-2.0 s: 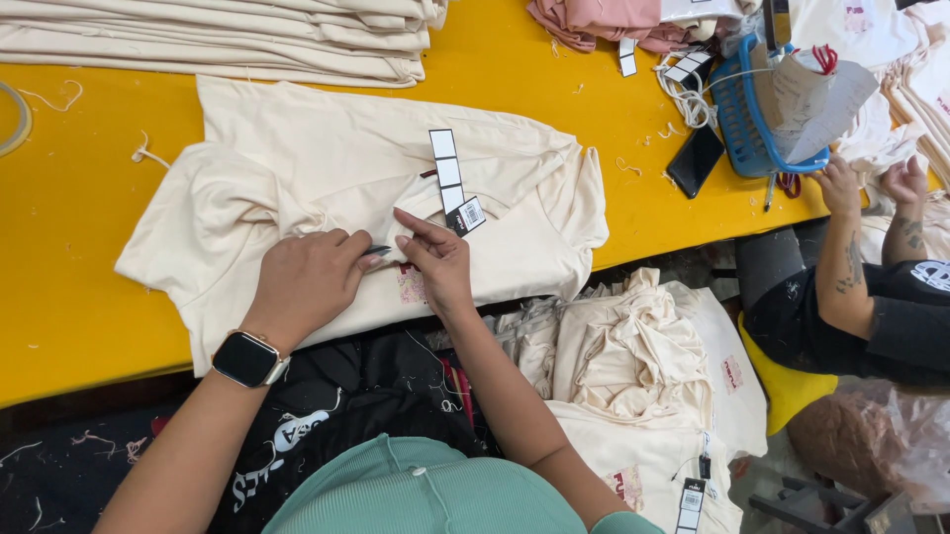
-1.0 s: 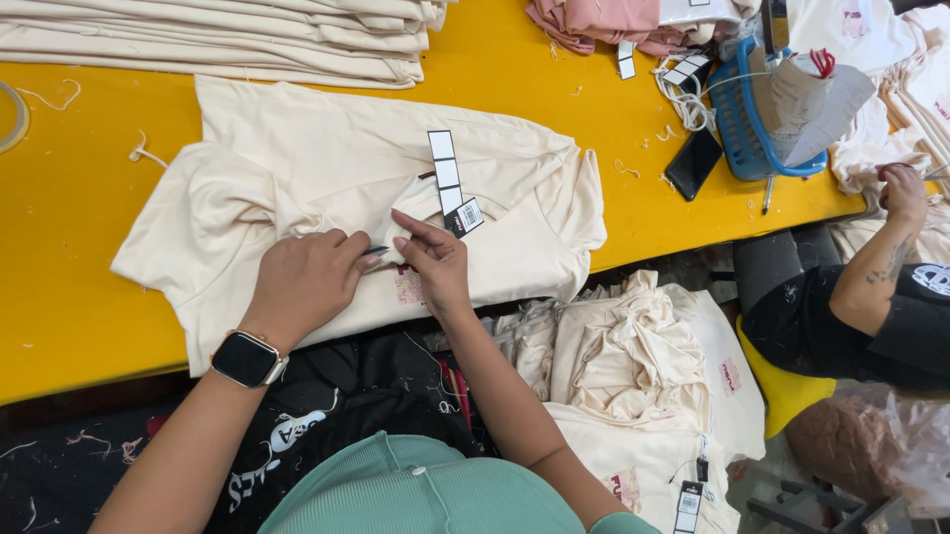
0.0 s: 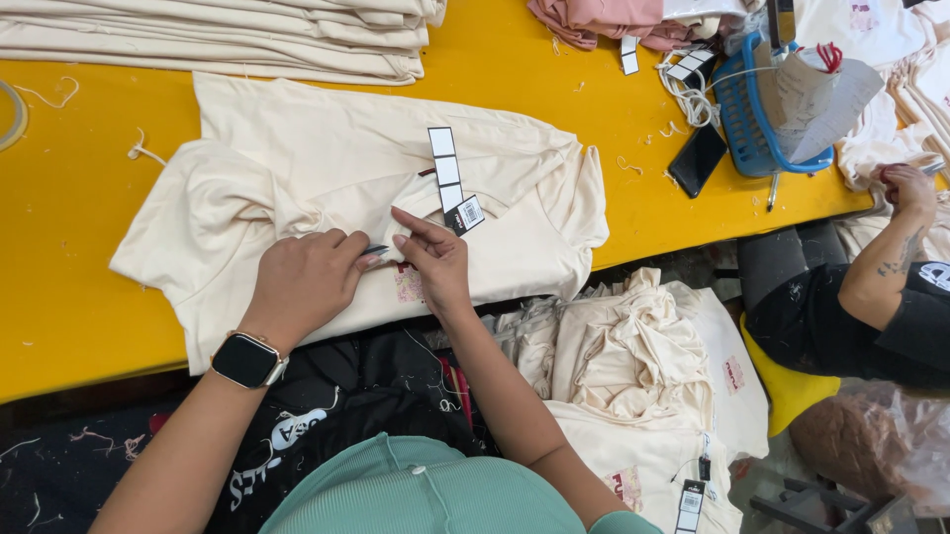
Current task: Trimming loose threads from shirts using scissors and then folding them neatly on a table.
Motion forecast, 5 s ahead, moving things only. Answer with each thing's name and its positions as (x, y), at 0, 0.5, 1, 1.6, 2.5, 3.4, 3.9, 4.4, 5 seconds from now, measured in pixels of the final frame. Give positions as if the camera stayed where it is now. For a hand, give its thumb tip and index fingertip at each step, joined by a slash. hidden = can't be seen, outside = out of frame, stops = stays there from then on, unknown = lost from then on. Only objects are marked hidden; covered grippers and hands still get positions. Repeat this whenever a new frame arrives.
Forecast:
black thread snips: (371, 249) (370, 253) (373, 252) (369, 249) (317, 239) (232, 188) (199, 208) hidden hidden
left hand: (370, 258)/(357, 252) (371, 262)/(358, 254) (374, 260)/(361, 253) (368, 260)/(358, 253) (325, 264)/(313, 235) (221, 210)/(224, 180) (195, 250)/(199, 198) (73, 248)/(64, 235) (323, 225)/(314, 215)
right hand: (397, 241)/(403, 214) (398, 240)/(403, 213) (395, 240)/(401, 213) (396, 240)/(402, 211) (395, 258)/(399, 210) (370, 346)/(355, 336) (523, 262)/(521, 262) (487, 248)/(490, 223) (514, 216)/(529, 215)

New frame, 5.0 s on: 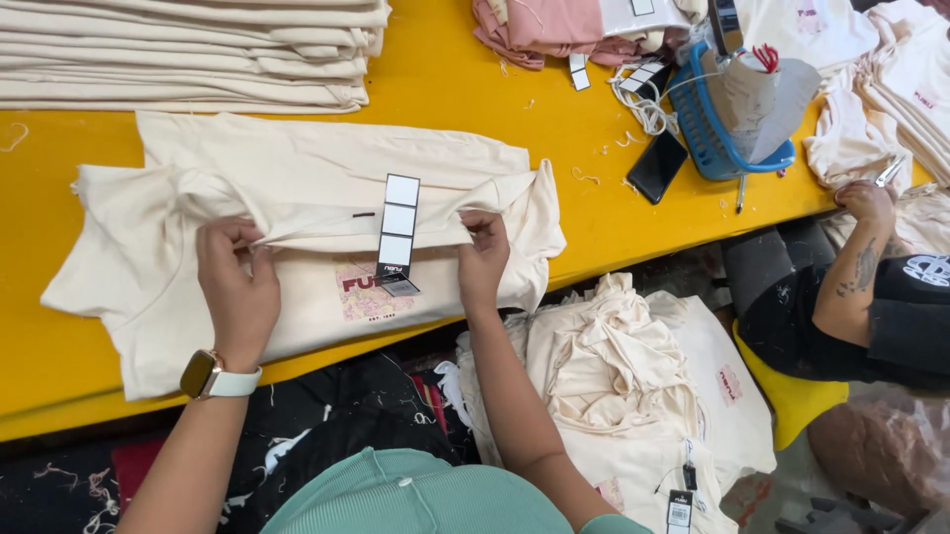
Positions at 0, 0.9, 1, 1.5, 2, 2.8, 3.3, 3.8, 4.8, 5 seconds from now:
cream T-shirt with hang tags: (315, 237) (306, 230) (305, 227) (303, 231) (318, 230) (352, 229) (294, 237) stops
black thread snips: hidden hidden hidden hidden outside outside hidden hidden (393, 246) (379, 236)
left hand: (261, 248)/(248, 239) (226, 218)/(237, 207) (223, 218)/(235, 204) (224, 219)/(240, 203) (261, 258)/(249, 210) (38, 257)/(6, 241) outside (42, 216)/(52, 186) (395, 248)/(388, 245) (389, 248)/(376, 240)
right hand: (457, 228)/(470, 226) (452, 222)/(445, 220) (440, 229)/(439, 224) (333, 232)/(381, 174) (364, 204)/(359, 142) (407, 237)/(397, 215) (458, 246)/(452, 244) (401, 246)/(404, 230) (444, 239)/(436, 251) (424, 251)/(427, 252)

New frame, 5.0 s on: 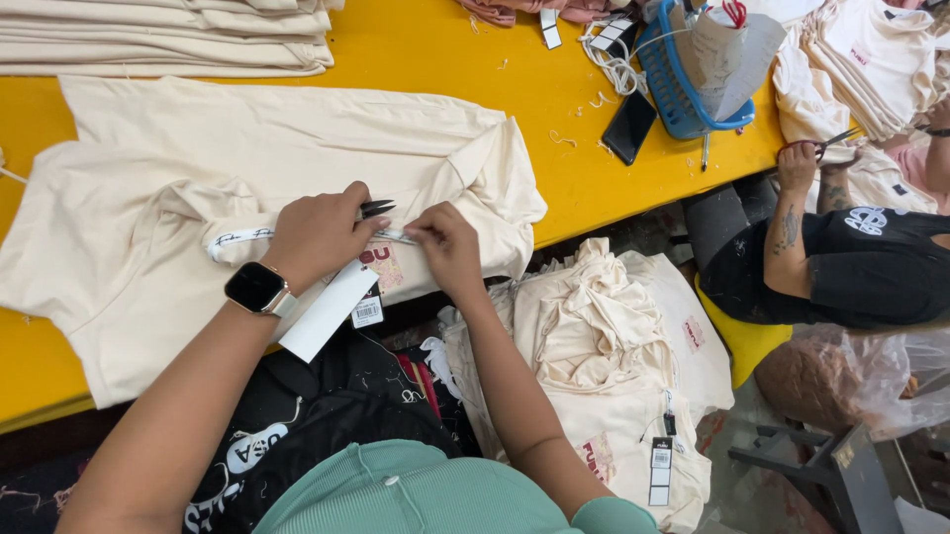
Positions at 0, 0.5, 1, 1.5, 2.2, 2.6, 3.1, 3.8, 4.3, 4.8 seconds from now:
black thread snips: (370, 209) (374, 215) (403, 227) (380, 211) (406, 222) (391, 208) (390, 217) (405, 223) (244, 236) (11, 254)
left hand: (377, 222)/(360, 215) (381, 234)/(368, 215) (388, 232)/(387, 224) (373, 230)/(374, 210) (402, 229)/(390, 222) (387, 232)/(381, 211) (390, 241)/(381, 217) (400, 232)/(388, 226) (284, 160)/(292, 158) (135, 244)/(71, 218)
right hand: (411, 225)/(414, 226) (409, 232)/(408, 231) (420, 221)/(420, 225) (427, 230)/(424, 234) (437, 230)/(435, 237) (420, 236)/(421, 237) (425, 233)/(424, 236) (446, 228)/(435, 232) (443, 230)/(433, 239) (406, 245)/(411, 234)

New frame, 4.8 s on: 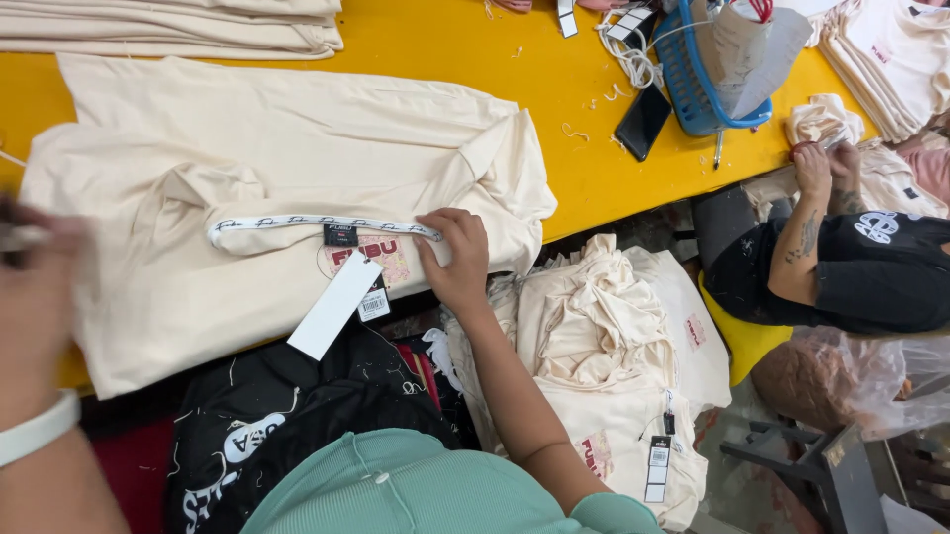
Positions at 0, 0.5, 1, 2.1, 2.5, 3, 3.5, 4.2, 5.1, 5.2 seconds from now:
black thread snips: (15, 237) (422, 232) (406, 221) (400, 199) (431, 247) (367, 218) (415, 250) (394, 237) (418, 256) (417, 254)
left hand: (140, 227)/(75, 200) (398, 238)/(409, 219) (389, 233)/(400, 213) (394, 216)/(398, 201) (405, 235)/(415, 226) (384, 235)/(366, 219) (385, 236)/(396, 229) (393, 247)/(387, 231) (383, 240)/(393, 241) (378, 243)/(393, 235)
right hand: (416, 235)/(421, 224) (423, 238)/(426, 241) (415, 241)/(416, 242) (413, 245)/(412, 245) (415, 242)/(414, 248) (404, 249)/(405, 245) (397, 246)/(400, 243) (408, 248)/(407, 246) (402, 253)/(400, 251) (402, 255)/(399, 250)

